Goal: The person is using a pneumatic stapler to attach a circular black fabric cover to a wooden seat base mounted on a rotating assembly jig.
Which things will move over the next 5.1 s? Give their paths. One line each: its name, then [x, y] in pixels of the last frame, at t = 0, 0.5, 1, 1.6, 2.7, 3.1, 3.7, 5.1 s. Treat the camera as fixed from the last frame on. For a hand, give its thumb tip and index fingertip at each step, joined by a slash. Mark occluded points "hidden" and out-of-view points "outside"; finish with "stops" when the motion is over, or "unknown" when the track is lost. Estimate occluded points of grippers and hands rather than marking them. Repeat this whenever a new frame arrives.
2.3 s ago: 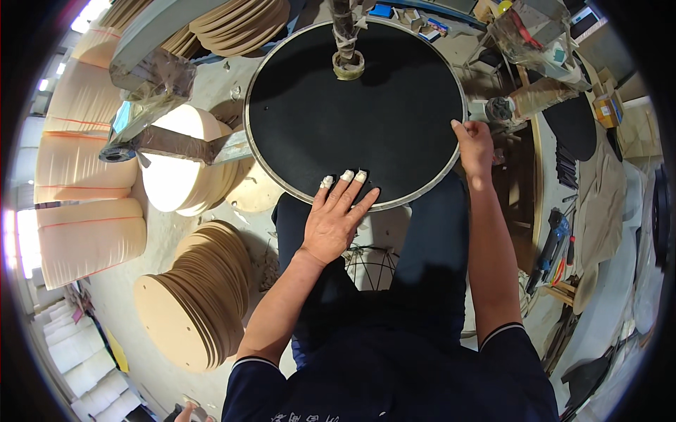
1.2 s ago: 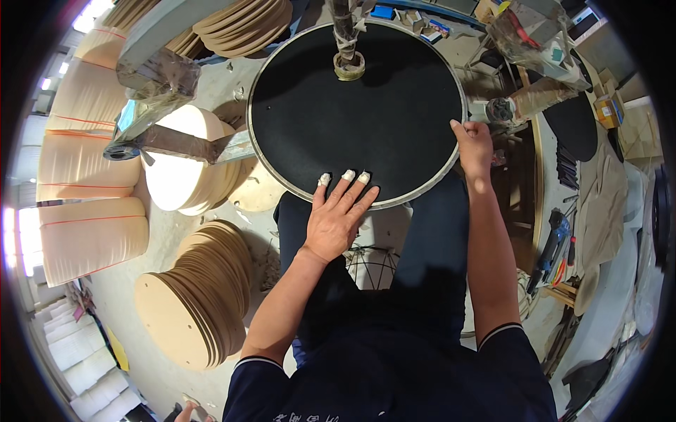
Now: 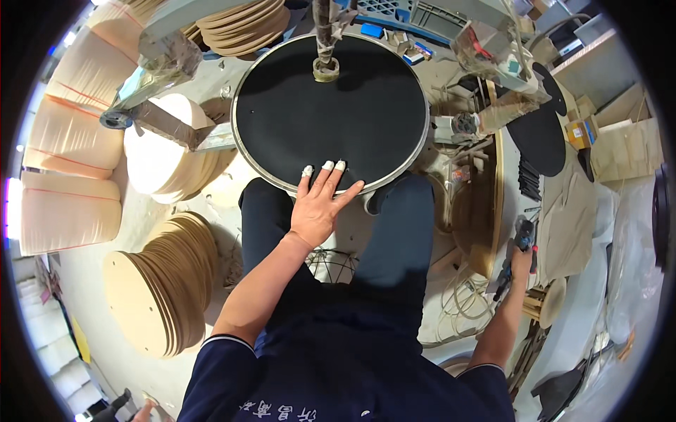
blue pneumatic stapler: [521, 241] [423, 216] [387, 204] [449, 211] [489, 230] [478, 234] [453, 227] [467, 213]
left hand: [333, 205]/[364, 181] [351, 202]/[377, 177] [362, 204]/[371, 191] [373, 200]/[398, 169] [367, 197]/[379, 173] [352, 198]/[366, 179] [416, 246]/[409, 203] [411, 279]/[412, 269]
right hand: [513, 244]/[521, 245] [417, 222]/[420, 222] [386, 207]/[393, 213] [442, 212]/[439, 220] [475, 230]/[465, 220] [463, 229]/[452, 220] [442, 221]/[426, 213] [519, 211]/[521, 220]

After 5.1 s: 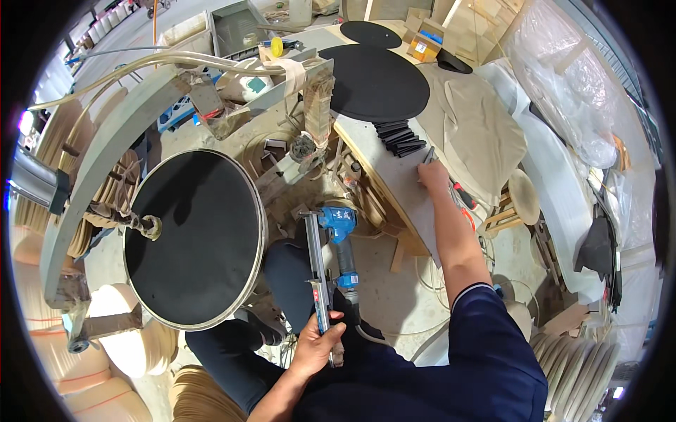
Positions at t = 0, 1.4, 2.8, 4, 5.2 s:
blue pneumatic stapler: [335, 243] [345, 250] [359, 255] [281, 266] [318, 261]
left hand: [342, 325]/[339, 314] [359, 328]/[355, 316] [373, 341]/[371, 327] [251, 302]/[247, 283] [277, 269]/[268, 250]
right hand: [418, 164]/[429, 168] [431, 146]/[425, 148] [373, 231]/[347, 245] [278, 282]/[297, 282] [309, 268]/[322, 277]

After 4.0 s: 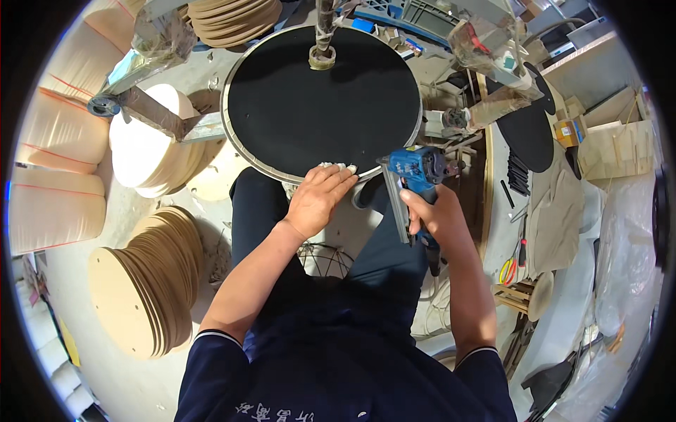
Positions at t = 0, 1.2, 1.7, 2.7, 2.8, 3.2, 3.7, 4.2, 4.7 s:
blue pneumatic stapler: [415, 185] [439, 206] [440, 209] [432, 208] stops
left hand: [339, 193]/[354, 175] [386, 185]/[394, 165] [265, 149]/[265, 131] [318, 187]/[328, 164] [312, 178]/[316, 155] [322, 178]/[325, 162] [326, 178]/[332, 165] stops
right hand: [404, 195]/[412, 207] [427, 205]/[427, 220] [428, 211]/[424, 209] [417, 218]/[416, 212] stops

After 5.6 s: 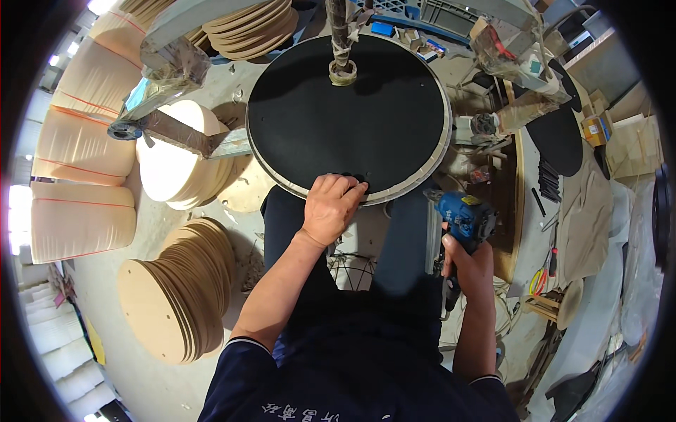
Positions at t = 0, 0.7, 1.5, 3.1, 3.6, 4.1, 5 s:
round wooden seat base with black fabric cover: [349, 118] [349, 118] [336, 112] [349, 113] [348, 120] [345, 118] [340, 119]
blue pneumatic stapler: [458, 227] [459, 227] [445, 223] [446, 215] [426, 207] [406, 201] [451, 219]
left hand: [358, 197]/[364, 185] [367, 194]/[373, 183] [361, 196]/[371, 183] [367, 199]/[377, 185] [371, 207]/[379, 190] [372, 208]/[379, 194] [409, 202]/[413, 188]
right hand: [446, 238]/[443, 228] [447, 237]/[444, 228] [436, 234]/[436, 227] [431, 228]/[431, 226] [415, 216]/[418, 223] [395, 210]/[405, 224] [441, 223]/[444, 243]

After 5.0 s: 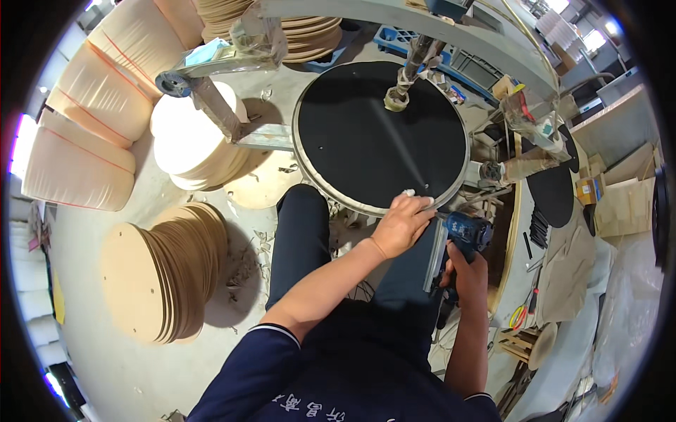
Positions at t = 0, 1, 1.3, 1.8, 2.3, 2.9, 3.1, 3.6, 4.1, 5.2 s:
blue pneumatic stapler: [459, 242] [451, 244] [447, 243] [425, 230] [418, 222] [417, 227] [425, 228] [467, 247] [450, 246] [446, 246]
left hand: [424, 223]/[431, 211] [366, 204]/[376, 194] [368, 209]/[379, 200] [366, 214]/[379, 202] [371, 218]/[380, 206] [380, 222]/[389, 211] [385, 221]/[392, 210] [423, 206]/[430, 191] [333, 185]/[334, 168] [359, 203]/[365, 186]
right hand: [451, 244]/[450, 262] [440, 252]/[435, 251] [437, 253]/[433, 251] [415, 242]/[411, 241] [408, 228]/[414, 250] [405, 234]/[409, 247] [416, 232]/[419, 246] [459, 248]/[453, 249] [441, 253]/[437, 252] [434, 257]/[431, 254]

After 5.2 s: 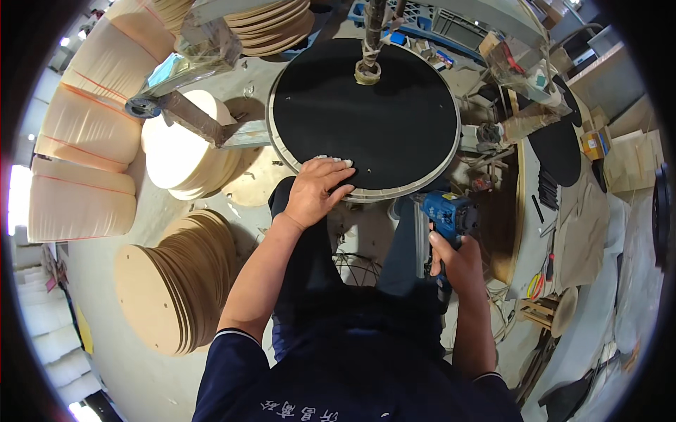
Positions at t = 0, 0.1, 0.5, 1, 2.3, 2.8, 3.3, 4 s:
blue pneumatic stapler: [445, 223] [444, 223] [441, 222] [434, 216] [437, 205] [446, 204] stops
left hand: [348, 187]/[350, 169] [352, 188]/[356, 171] [376, 192]/[385, 181] [374, 195]/[384, 184] [384, 204]/[390, 192] [348, 200]/[351, 177] [344, 188]/[349, 165] [347, 194]/[356, 182]
right hand: [433, 236]/[430, 233] [433, 235]/[431, 233] [430, 234]/[427, 235] [424, 229]/[422, 227] [425, 210]/[429, 224] [435, 210]/[442, 230] [430, 210]/[438, 227] [430, 216]/[437, 227]

